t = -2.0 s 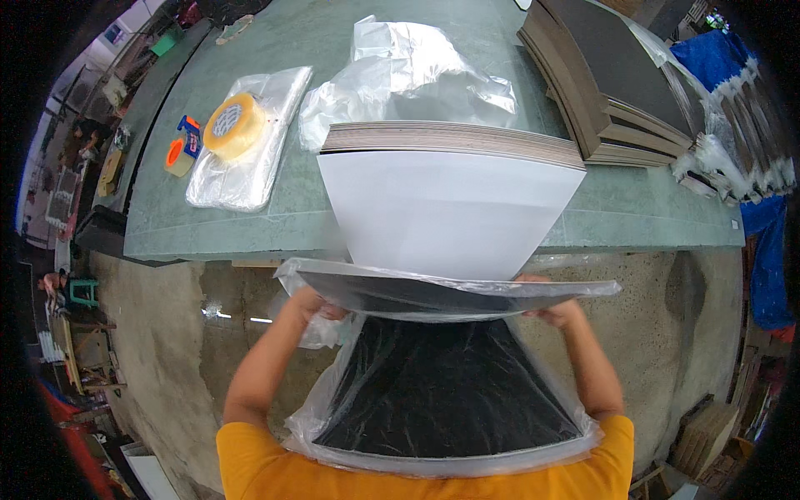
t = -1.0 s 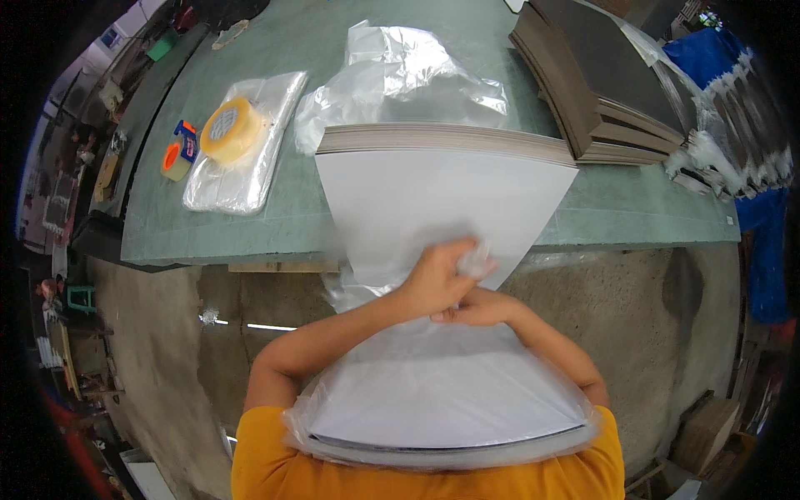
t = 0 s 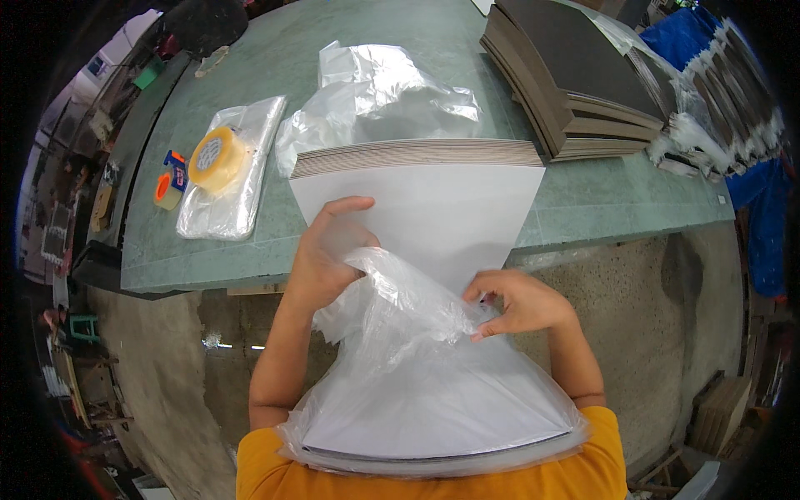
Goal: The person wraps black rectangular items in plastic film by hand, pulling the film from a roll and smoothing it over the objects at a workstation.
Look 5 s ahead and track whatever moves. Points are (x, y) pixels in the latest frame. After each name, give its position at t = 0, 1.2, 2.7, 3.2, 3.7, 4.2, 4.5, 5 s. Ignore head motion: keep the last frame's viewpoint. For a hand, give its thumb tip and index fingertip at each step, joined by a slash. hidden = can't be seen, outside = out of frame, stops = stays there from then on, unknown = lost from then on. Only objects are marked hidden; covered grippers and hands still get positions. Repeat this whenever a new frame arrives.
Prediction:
bunch of clear plastic bags: (394, 297) (406, 308) (417, 306) (429, 297) (427, 282) (393, 277) (403, 300) (347, 282)
left hand: (372, 268)/(369, 205) (401, 290)/(420, 266) (454, 346)/(458, 321) (426, 303)/(418, 255) (355, 281)/(357, 277) (389, 255)/(384, 240) (453, 279)/(450, 229) (258, 240)/(251, 230)
right hand: (476, 320)/(469, 298) (484, 300)/(494, 244) (459, 275)/(473, 264) (466, 264)/(459, 259) (514, 228)/(504, 238) (466, 255)/(451, 252) (478, 253)/(463, 257) (492, 270)/(500, 276)

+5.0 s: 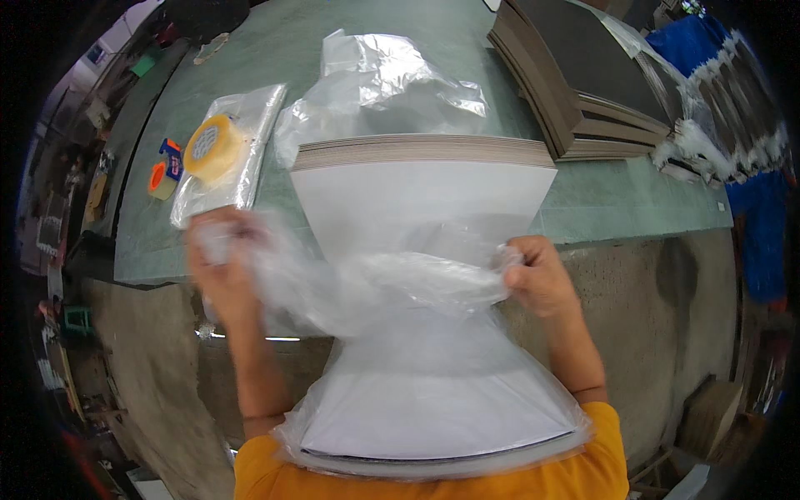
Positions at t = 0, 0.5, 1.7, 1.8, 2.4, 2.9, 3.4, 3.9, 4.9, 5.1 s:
black and white board: (425, 215) (425, 215) (425, 215) (425, 215) (404, 236) (408, 279) (428, 382) (435, 388) (443, 410) (443, 410)
bunch of clear plastic bags: (350, 281) (347, 267) (332, 290) (332, 288) (288, 291) (269, 323) (311, 334) (298, 318) (412, 286) (428, 295)
clear plastic bag: (431, 278) (393, 259) (454, 301) (468, 312) (352, 243) (398, 289) (428, 390) (435, 394) (442, 417) (442, 417)
clear plastic bag: hidden hidden hidden hidden hidden hidden hidden hidden (437, 282) (454, 293)
left hand: (256, 234)/(249, 223) (285, 235)/(268, 218) (392, 372)/(391, 364) (390, 375)/(389, 368) (248, 209)/(238, 179) (281, 274)/(293, 244) (340, 308)/(334, 295) (410, 317)/(403, 314) (397, 245)/(384, 250) (414, 268)/(394, 262)
right hand: (500, 272)/(508, 277) (492, 283)/(494, 282) (531, 280)/(531, 263) (536, 268)/(528, 253) (539, 232)/(534, 190) (581, 271)/(572, 252) (511, 285)/(506, 284) (438, 340)/(437, 323) (492, 330)/(476, 288) (509, 296)/(487, 270)

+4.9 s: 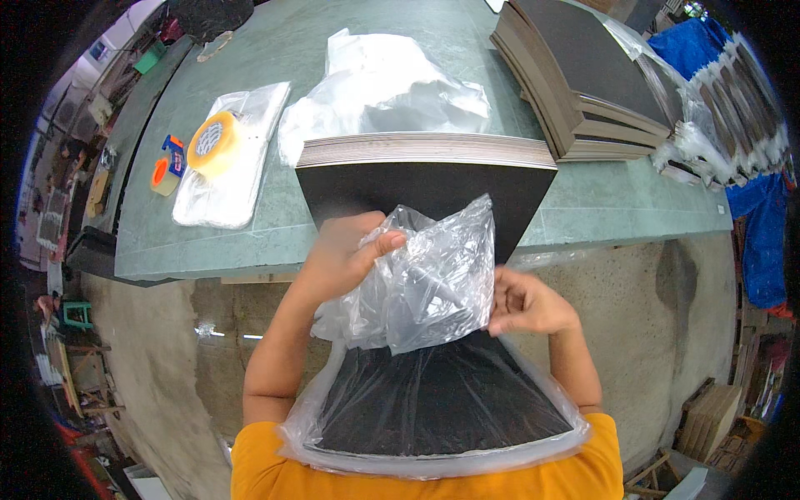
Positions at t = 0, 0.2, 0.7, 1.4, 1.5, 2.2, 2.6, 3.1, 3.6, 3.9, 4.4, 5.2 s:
black and white board: (428, 197) (428, 197) (428, 197) (428, 197) (428, 197) (428, 197) (428, 197) (428, 197) (412, 237) (419, 236) (433, 349) (436, 390)
bunch of clear plastic bags: (412, 281) (429, 291) (315, 275) (359, 330) (375, 345) (289, 243) (331, 336) (284, 276) (323, 287) (310, 284) (288, 305) (298, 303)
clear plastic bag: (438, 278) (454, 288) (445, 307) (467, 312) (486, 301) (470, 227) (481, 278) (429, 299) (403, 208) (417, 231) (437, 353) (437, 398)
left hand: (398, 241)/(386, 246) (415, 264)/(395, 258) (303, 213)/(290, 216) (428, 311)/(405, 296) (459, 323)/(437, 309) (456, 285)/(450, 271) (394, 325)/(416, 307) (349, 313)/(345, 313) (267, 214)/(279, 154) (278, 244)/(288, 197) (357, 309)/(359, 304) (425, 300)/(420, 295)
right hand: (492, 326)/(476, 285) (508, 292)/(487, 266) (498, 289)/(493, 291) (502, 311)/(503, 316) (489, 301)/(495, 308) (474, 286)/(476, 224) (470, 336)/(450, 323) (522, 324)/(523, 315) (554, 209)/(537, 160) (576, 244)/(568, 213) (489, 302)/(486, 300) (437, 323)/(434, 310)

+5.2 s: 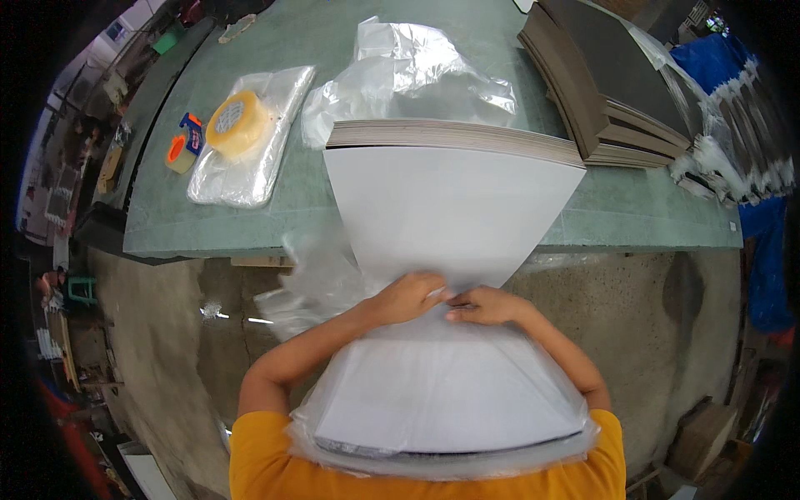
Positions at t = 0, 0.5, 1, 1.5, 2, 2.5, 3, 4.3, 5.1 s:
bunch of clear plastic bags: (312, 287) (428, 299) (445, 294) (414, 254) (405, 258) (414, 271) (326, 268) (307, 242) (311, 274)
clear plastic bag: hidden hidden hidden (440, 255) (477, 234) (467, 240) (450, 252) (462, 289) (445, 209)
left hand: (442, 293)/(437, 288) (444, 214)/(434, 222) (445, 279)/(436, 266) (370, 165)/(384, 150) (453, 349)/(446, 338) (480, 292)/(469, 281) (441, 300)/(440, 281) (382, 329)/(388, 321) (293, 202)/(321, 157)
right hand: (452, 317)/(449, 303) (467, 292)/(462, 280) (498, 275)/(496, 263) (492, 314)/(489, 292) (532, 281)/(523, 272) (505, 274)/(503, 287) (525, 289)/(522, 290) (531, 329)/(531, 323) (596, 228)/(588, 185)

